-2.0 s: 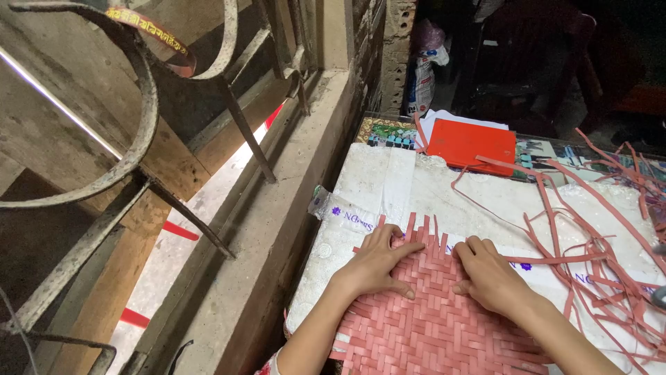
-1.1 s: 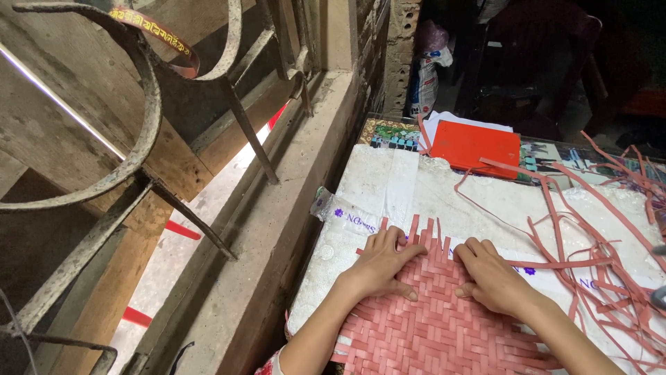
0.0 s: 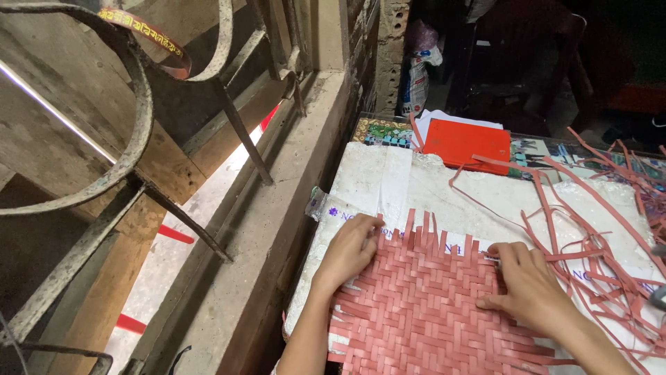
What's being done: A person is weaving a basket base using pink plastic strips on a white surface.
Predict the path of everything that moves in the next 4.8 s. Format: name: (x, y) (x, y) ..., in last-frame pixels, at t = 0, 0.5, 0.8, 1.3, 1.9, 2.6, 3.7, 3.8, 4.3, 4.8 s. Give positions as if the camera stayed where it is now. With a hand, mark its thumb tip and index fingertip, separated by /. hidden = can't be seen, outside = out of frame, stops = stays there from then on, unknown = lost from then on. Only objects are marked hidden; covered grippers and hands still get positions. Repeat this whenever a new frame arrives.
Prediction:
left hand: (371, 239)/(383, 226) (375, 233)/(372, 213) (375, 234)/(372, 213) (376, 232)/(375, 212) (374, 232)/(371, 213) (374, 236)/(377, 228) (374, 236)/(377, 228) (376, 237)/(381, 224) (381, 225)/(377, 204) (410, 301)/(410, 236)
right hand: (479, 304)/(493, 255) (411, 293)/(415, 271) (457, 284)/(474, 258) (467, 286)/(480, 259) (468, 287)/(477, 261) (389, 237)/(379, 231) (389, 240)/(380, 244) (389, 240)/(380, 245) (465, 267)/(471, 244) (475, 285)/(480, 255)

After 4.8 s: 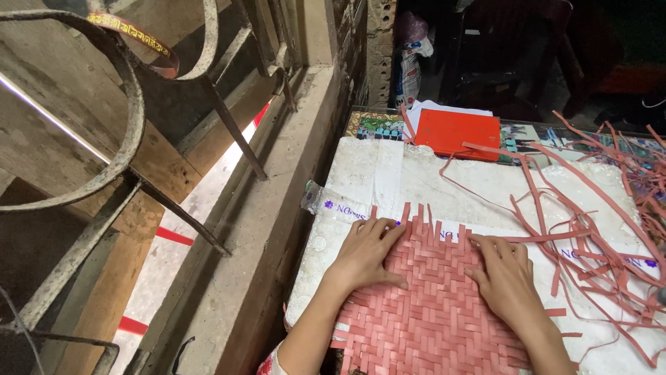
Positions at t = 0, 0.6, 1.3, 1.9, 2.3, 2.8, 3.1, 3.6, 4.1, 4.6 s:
left hand: (406, 287)/(404, 225) (409, 290)/(394, 233) (408, 289)/(394, 236) (408, 290)/(394, 235) (391, 245)/(391, 221) (473, 317)/(488, 311) (463, 324)/(485, 316) (462, 330)/(481, 295) stops
right hand: (469, 269)/(473, 239) (475, 267)/(455, 244) (469, 268)/(455, 245) (475, 274)/(470, 243) (585, 324)/(596, 293) (565, 320)/(546, 308) (528, 307)/(513, 310) (488, 316)/(511, 325) (493, 310)/(514, 310) (487, 312)/(510, 320)

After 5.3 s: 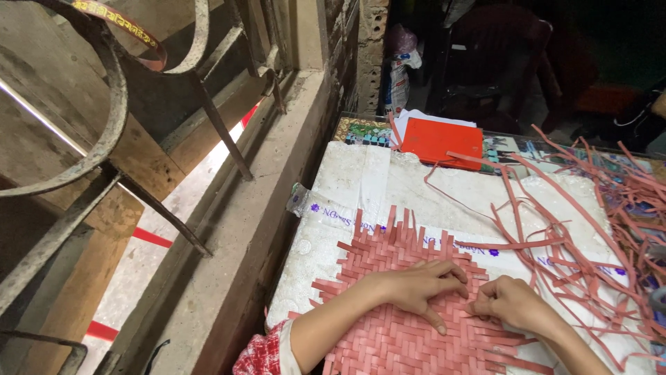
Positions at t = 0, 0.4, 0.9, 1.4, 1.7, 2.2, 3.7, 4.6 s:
right hand: (465, 308)/(489, 317) (461, 306)/(481, 321) (461, 307)/(486, 323) (457, 308)/(470, 316) (486, 304)/(507, 315) (476, 310)/(508, 320) (527, 326)/(526, 317) outside/(541, 357)

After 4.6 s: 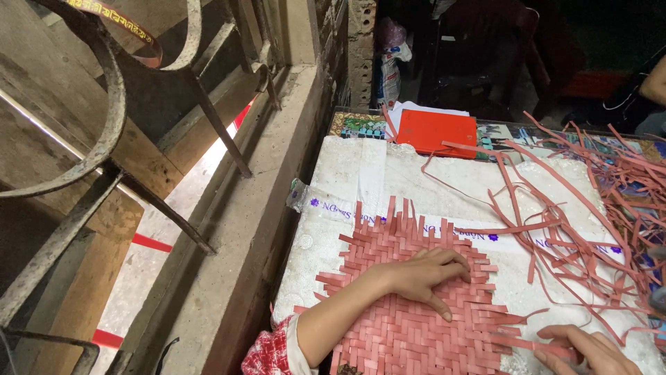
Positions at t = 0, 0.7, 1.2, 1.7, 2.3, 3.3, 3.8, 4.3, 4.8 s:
right hand: (540, 351)/(542, 334) (475, 330)/(472, 329) (475, 329)/(504, 335) (475, 330)/(493, 336) (479, 328)/(498, 333) (476, 328)/(499, 335) (476, 323)/(500, 329) (477, 324)/(503, 334) (473, 331)/(491, 347)

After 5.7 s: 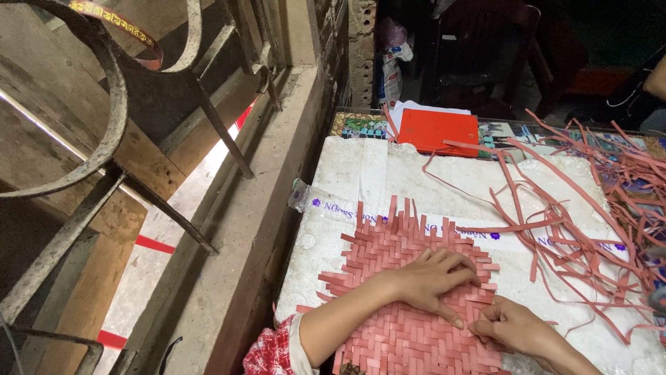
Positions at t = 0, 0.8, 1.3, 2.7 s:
right hand: (470, 325)/(487, 341) (475, 329)/(473, 341) (488, 334)/(491, 338) (491, 333)/(491, 333)

